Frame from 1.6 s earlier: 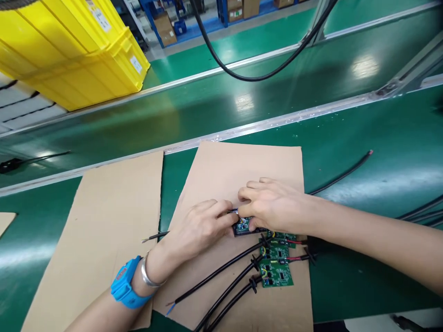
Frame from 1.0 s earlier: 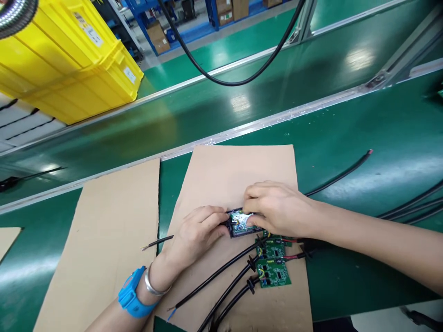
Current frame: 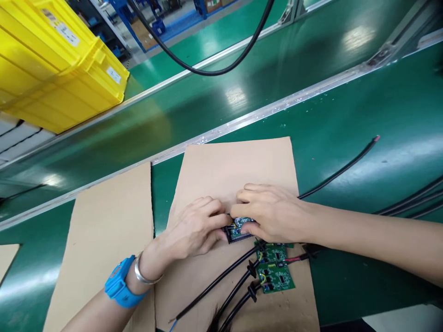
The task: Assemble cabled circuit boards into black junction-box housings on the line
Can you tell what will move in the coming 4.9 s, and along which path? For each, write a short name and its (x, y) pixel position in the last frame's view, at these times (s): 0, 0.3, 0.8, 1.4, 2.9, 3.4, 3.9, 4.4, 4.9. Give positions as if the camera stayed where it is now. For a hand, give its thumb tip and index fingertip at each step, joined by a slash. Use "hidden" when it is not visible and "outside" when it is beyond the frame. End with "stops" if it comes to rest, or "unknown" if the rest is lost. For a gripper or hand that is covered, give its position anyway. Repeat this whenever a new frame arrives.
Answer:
black housing with cabled circuit board: (241, 228) (241, 229) (239, 228) (234, 228) (241, 221) stops
left hand: (229, 233)/(229, 228) (227, 233)/(230, 228) (229, 240)/(225, 225) (216, 232)/(219, 235) (235, 242)/(245, 236) (232, 244)/(243, 238) (231, 241)/(246, 231) (234, 244)/(249, 230) (235, 240)/(248, 229)
right hand: (244, 225)/(243, 222) (243, 221)/(245, 223) (237, 212)/(232, 210) (226, 233)/(227, 218) (263, 212)/(267, 224) (271, 213)/(266, 220) (263, 210)/(260, 217) (265, 208)/(260, 218) (264, 207)/(260, 217)

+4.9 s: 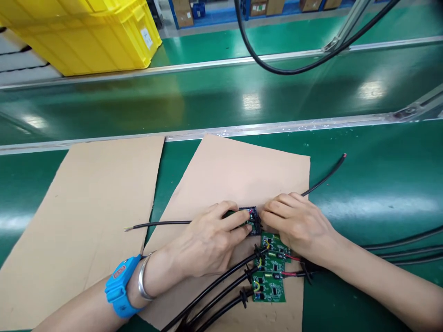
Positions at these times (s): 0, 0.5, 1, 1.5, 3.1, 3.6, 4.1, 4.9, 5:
black housing with cabled circuit board: (248, 219) (234, 221) (229, 238) (243, 245) hidden hidden hidden hidden hidden
left hand: (239, 239)/(253, 232) (237, 244)/(252, 229) (237, 247)/(254, 224) (239, 244)/(256, 220) outside outside outside outside outside
right hand: (274, 215)/(266, 224) (270, 218)/(261, 223) stops

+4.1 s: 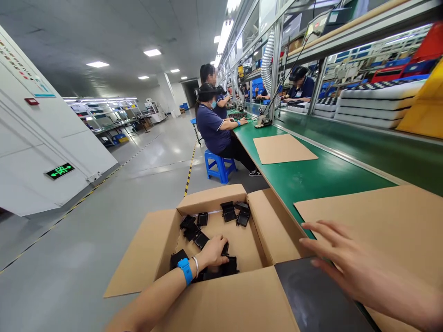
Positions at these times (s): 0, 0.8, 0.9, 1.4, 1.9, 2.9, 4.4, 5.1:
black plastic housing: hidden hidden hidden (184, 237) outside hidden hidden hidden
bunch of black plastic housings: (225, 258) (234, 239) (228, 240) (215, 232) outside hidden hidden hidden
left hand: (229, 251)/(229, 242) (233, 233)/(233, 224) (226, 234)/(226, 226) (207, 252)/(212, 250) outside unknown
right hand: (321, 259)/(305, 250) (256, 241)/(256, 240) (234, 226)/(235, 220) (244, 225)/(248, 226) unknown

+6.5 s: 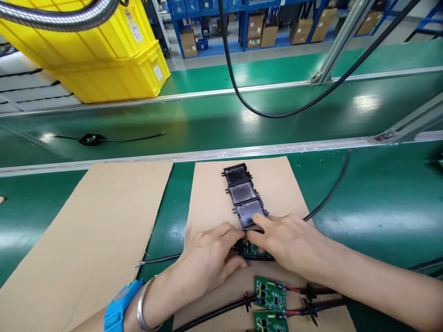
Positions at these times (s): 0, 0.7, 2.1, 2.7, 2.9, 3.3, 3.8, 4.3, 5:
green circuit board with cables: (249, 247) (256, 249) (253, 251) (265, 247) (264, 246) (262, 244) (262, 245) (263, 236) (263, 240)
black plastic housing: (251, 253) (262, 254) (255, 255) (269, 251) (267, 248) (264, 246) (264, 247) (265, 239) (264, 242)
left hand: (241, 260)/(247, 240) (233, 245)/(236, 253) (230, 238)/(235, 244) (251, 269)/(265, 257) (251, 266)/(259, 258) (248, 270)/(258, 255) (247, 274)/(258, 259) (254, 271)/(268, 247) (270, 274)/(274, 248)
right hand: (266, 240)/(257, 242) (263, 235)/(258, 243) (243, 228)/(239, 228) (267, 265)/(264, 242) (271, 261)/(261, 238) (297, 232)/(286, 233) (285, 240)/(280, 252) (278, 245)/(283, 254) (288, 240)/(279, 249)

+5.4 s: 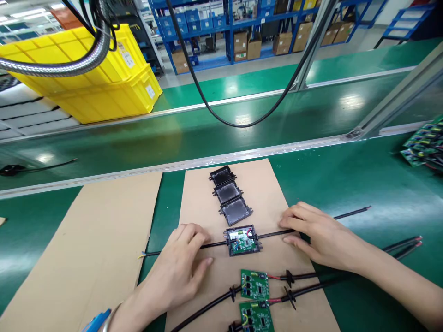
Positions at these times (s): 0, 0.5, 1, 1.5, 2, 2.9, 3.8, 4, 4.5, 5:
green circuit board with cables: (242, 240) (225, 134) (135, 150) stops
green circuit board with cables: (255, 284) (255, 284) (254, 285) (239, 257) (234, 233) (228, 233) (230, 234) (230, 234) (235, 236) (238, 230)
black plastic housing: (242, 241) (225, 134) (135, 150) stops
black plastic housing: (235, 211) (235, 211) (238, 224) (234, 234) (226, 226) (227, 233) (231, 233) (230, 234) (235, 238) (238, 230)
left hand: (207, 254)/(213, 245) (198, 142)/(199, 143) (232, 243)/(240, 236) (235, 265)/(234, 274) (229, 251)/(222, 224) (224, 248)/(223, 223) (207, 241)/(214, 242) (208, 236)/(211, 242) (211, 233)/(214, 236) (223, 244)/(239, 237)
right hand: (288, 236)/(280, 234) (258, 125)/(257, 128) (276, 293)/(280, 287) (257, 256)/(243, 251) (243, 228)/(233, 224) (241, 227)/(235, 231) (240, 225)/(233, 232) (235, 226)/(235, 230) (226, 236)/(226, 223) (260, 214)/(256, 216)

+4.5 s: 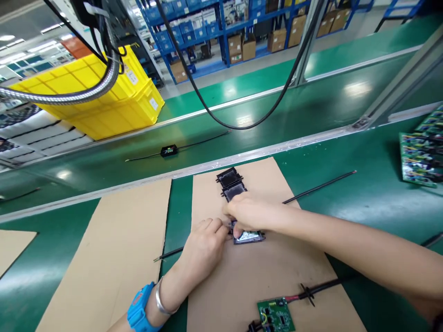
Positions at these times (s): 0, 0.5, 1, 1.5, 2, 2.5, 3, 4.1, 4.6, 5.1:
green circuit board with cables: (247, 234) (251, 229) (253, 231) (255, 227) (248, 230) (244, 233) (244, 235) (250, 230) (258, 226) (255, 226)
black plastic housing: (248, 236) (250, 228) (249, 229) (252, 226) (244, 228) (242, 230) (246, 232) (254, 228) stops
left hand: (224, 233)/(227, 236) (236, 243)/(252, 236) (237, 243)/(249, 239) (244, 244)/(255, 234) (225, 246)/(234, 235) (231, 238)/(238, 230) (238, 236)/(237, 228) (245, 241)/(246, 225) (255, 249)/(260, 231) (251, 247)/(246, 218)
right hand: (238, 235)/(237, 222) (271, 212)/(266, 213) (272, 221)/(272, 236) (265, 230)/(269, 237) (265, 221)/(257, 225) (244, 228)/(249, 229) (243, 229)/(248, 228) (257, 222)/(258, 227) (284, 223)/(274, 222) (296, 218)/(293, 219)

